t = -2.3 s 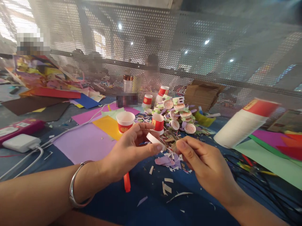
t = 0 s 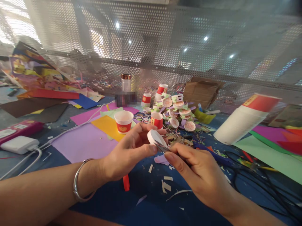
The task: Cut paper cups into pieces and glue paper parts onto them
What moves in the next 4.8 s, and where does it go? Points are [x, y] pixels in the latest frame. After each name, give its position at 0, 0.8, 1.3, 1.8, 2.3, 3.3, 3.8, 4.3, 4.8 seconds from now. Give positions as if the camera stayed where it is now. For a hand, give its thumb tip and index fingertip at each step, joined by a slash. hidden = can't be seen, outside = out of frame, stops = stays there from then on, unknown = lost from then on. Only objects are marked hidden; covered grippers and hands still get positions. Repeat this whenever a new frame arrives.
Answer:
white paper cup base: [157, 139] [157, 141] [158, 142] [151, 140] [146, 144] [146, 143] [146, 146] [140, 156] [140, 156]
small metal snips: [163, 148] [164, 148] [164, 147] [175, 144] [164, 118] outside [266, 92] [225, 109] [185, 126]
bottomless red and white paper cup: [157, 121] [157, 121] [157, 121] [157, 121] [155, 123] [279, 88] [275, 91] [271, 94] [265, 99]
red and white paper cup: [124, 122] [124, 122] [124, 122] [124, 122] [124, 122] [124, 122] [124, 122] [126, 119] [140, 121]
left hand: [161, 147]/[157, 134] [163, 148]/[160, 136] [164, 149]/[158, 137] [148, 137]/[156, 134] [149, 130]/[157, 142] [147, 123]/[158, 142] [149, 126]/[160, 144] [139, 121]/[137, 117] [142, 115]/[135, 104]
right hand: [165, 154]/[171, 169] [165, 156]/[177, 170] [166, 154]/[173, 167] [176, 133]/[177, 145] [161, 122]/[163, 123] [277, 77]/[301, 81] unknown

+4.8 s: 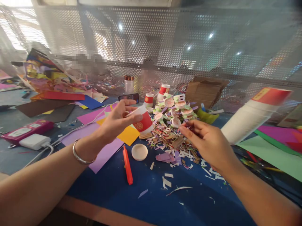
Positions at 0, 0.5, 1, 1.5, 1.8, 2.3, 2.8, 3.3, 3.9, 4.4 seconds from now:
small metal snips: [185, 125] [176, 136] [190, 128] [166, 139] [163, 140] [163, 140] [163, 141] stops
red and white paper cup: [142, 121] [153, 145] [164, 130] [157, 121] [159, 121] [158, 123] [159, 124] [158, 124] [158, 124] [165, 129]
left hand: [144, 115]/[137, 104] [162, 140]/[157, 118] [156, 132]/[152, 132] [156, 131]/[145, 120] [157, 133]/[145, 120] [155, 135]/[145, 121] [154, 136]/[147, 124] [153, 136]/[148, 123] [151, 136]/[149, 124] [157, 142]/[153, 127]
right hand: [179, 127]/[179, 129] [167, 140]/[168, 141] [180, 131]/[181, 134] [168, 143]/[163, 145] [166, 142]/[162, 151] [166, 141]/[166, 154] [167, 141]/[167, 157] [166, 142]/[165, 156] [166, 142]/[165, 158] [167, 139]/[166, 155]

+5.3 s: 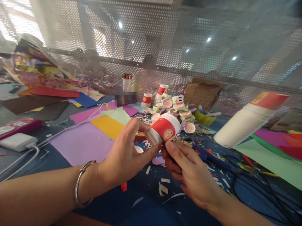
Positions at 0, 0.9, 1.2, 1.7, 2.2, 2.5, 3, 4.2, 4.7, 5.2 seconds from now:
red and white paper cup: [164, 129] [165, 128] [164, 127] [166, 130] [161, 122] [165, 131] [167, 129] stops
left hand: [158, 144]/[151, 135] [157, 132]/[151, 135] [160, 136]/[150, 133] [161, 145]/[155, 138] [157, 137]/[147, 126] [159, 145]/[151, 133] [157, 131]/[153, 131] [160, 145]/[152, 139] [156, 130]/[152, 132] [159, 137]/[148, 133]
right hand: [166, 142]/[164, 159] [166, 140]/[169, 159] [165, 143]/[168, 163] [164, 145]/[169, 165] [166, 143]/[165, 163] [165, 142]/[165, 162] [166, 141]/[166, 160] [165, 146]/[166, 165] [165, 143]/[170, 165] [165, 144]/[168, 166]

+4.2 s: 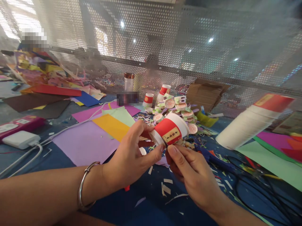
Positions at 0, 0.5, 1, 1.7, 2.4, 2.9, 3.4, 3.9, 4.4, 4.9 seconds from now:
small metal snips: [166, 144] [167, 141] [167, 144] [167, 145] [167, 143] [167, 143] [167, 144] [165, 144] [161, 139] [163, 139]
red and white paper cup: [169, 131] [172, 128] [170, 129] [171, 130] [173, 129] [173, 127] [173, 129] [172, 128] [169, 127] [170, 124]
left hand: [164, 146]/[155, 139] [160, 130]/[155, 132] [163, 137]/[151, 133] [168, 143]/[157, 140] [164, 133]/[156, 133] [165, 136]/[153, 131] [165, 138]/[155, 131] [163, 136]/[154, 134] [155, 125]/[152, 129] [156, 124]/[161, 131]
right hand: [169, 147]/[170, 166] [170, 144]/[174, 165] [169, 144]/[172, 167] [170, 146]/[171, 167] [170, 145]/[170, 164] [171, 145]/[172, 164] [170, 146]/[172, 165] [168, 145]/[167, 163] [164, 138]/[164, 155] [166, 139]/[167, 156]

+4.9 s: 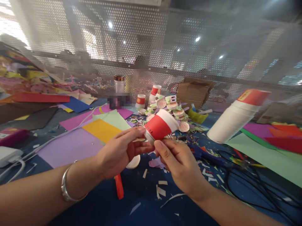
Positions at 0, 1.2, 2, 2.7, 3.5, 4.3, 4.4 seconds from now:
small metal snips: [154, 142] [155, 144] [155, 144] [155, 144] [155, 146] [155, 147] [155, 148]
left hand: [146, 127]/[151, 134] [150, 131]/[151, 125] [152, 136]/[150, 126] [151, 141]/[141, 134] [150, 144]/[140, 135] [151, 147]/[143, 139] [151, 149]/[143, 141]
right hand: [155, 142]/[159, 158] [158, 144]/[163, 162] [158, 145]/[164, 162] [157, 147]/[165, 165] [158, 148]/[165, 168] stops

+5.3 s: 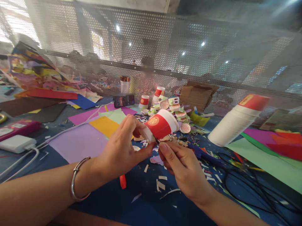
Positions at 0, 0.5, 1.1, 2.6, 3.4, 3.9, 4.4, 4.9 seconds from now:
left hand: [151, 142]/[145, 134] [153, 133]/[144, 129] [155, 135]/[144, 134] [153, 134]/[141, 127] [155, 143]/[146, 137] stops
right hand: [161, 144]/[165, 163] [160, 143]/[164, 162] [159, 142]/[163, 160] [160, 140]/[164, 158] [159, 140]/[162, 158] [160, 140]/[162, 159] [159, 138]/[161, 156] [159, 137]/[161, 155]

